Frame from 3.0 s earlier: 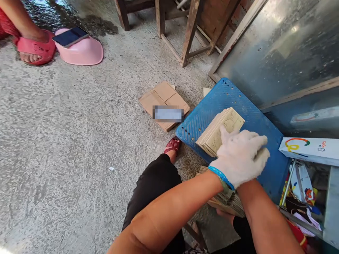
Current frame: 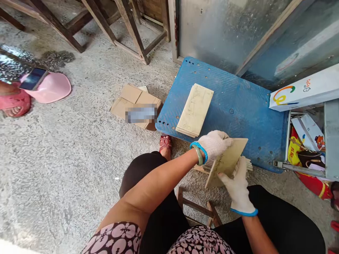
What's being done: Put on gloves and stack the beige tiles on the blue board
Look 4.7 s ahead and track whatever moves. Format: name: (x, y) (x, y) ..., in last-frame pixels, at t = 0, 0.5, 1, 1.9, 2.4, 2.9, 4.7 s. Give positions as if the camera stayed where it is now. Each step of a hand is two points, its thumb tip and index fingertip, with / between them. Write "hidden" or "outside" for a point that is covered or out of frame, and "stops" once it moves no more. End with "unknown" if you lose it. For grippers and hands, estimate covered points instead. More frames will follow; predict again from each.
beige tile: (227, 162) (218, 146) (224, 118) (219, 119) (216, 120) stops
beige tile: hidden hidden hidden hidden hidden (210, 170) (228, 167)
left hand: (233, 144)/(229, 149) (233, 127)/(228, 134) (215, 103)/(213, 105) (209, 104)/(209, 105) (214, 106)/(214, 106) (225, 124)/(224, 122) (233, 160)/(229, 163)
right hand: (222, 169)/(244, 157) (211, 152)/(236, 137) (217, 118)/(240, 116) unknown

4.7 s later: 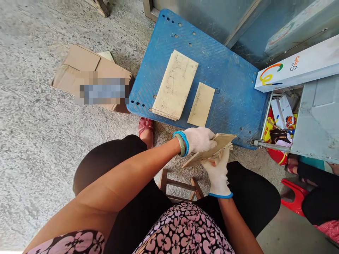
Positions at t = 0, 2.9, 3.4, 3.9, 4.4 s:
beige tile: (209, 150) (202, 104) stops
right hand: (203, 159)/(227, 148) (193, 102)/(208, 102) (205, 116)/(211, 115) (198, 154)/(201, 155) (200, 156)/(202, 156)

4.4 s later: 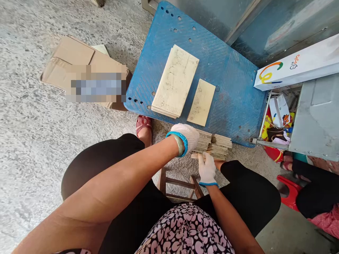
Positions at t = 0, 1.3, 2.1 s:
beige tile: (204, 157) (195, 157) (203, 145)
left hand: (193, 140)/(193, 138) (190, 142)/(189, 139) (211, 127)/(205, 130)
right hand: (200, 154)/(201, 154) (189, 157)/(187, 160) (225, 136)/(228, 128)

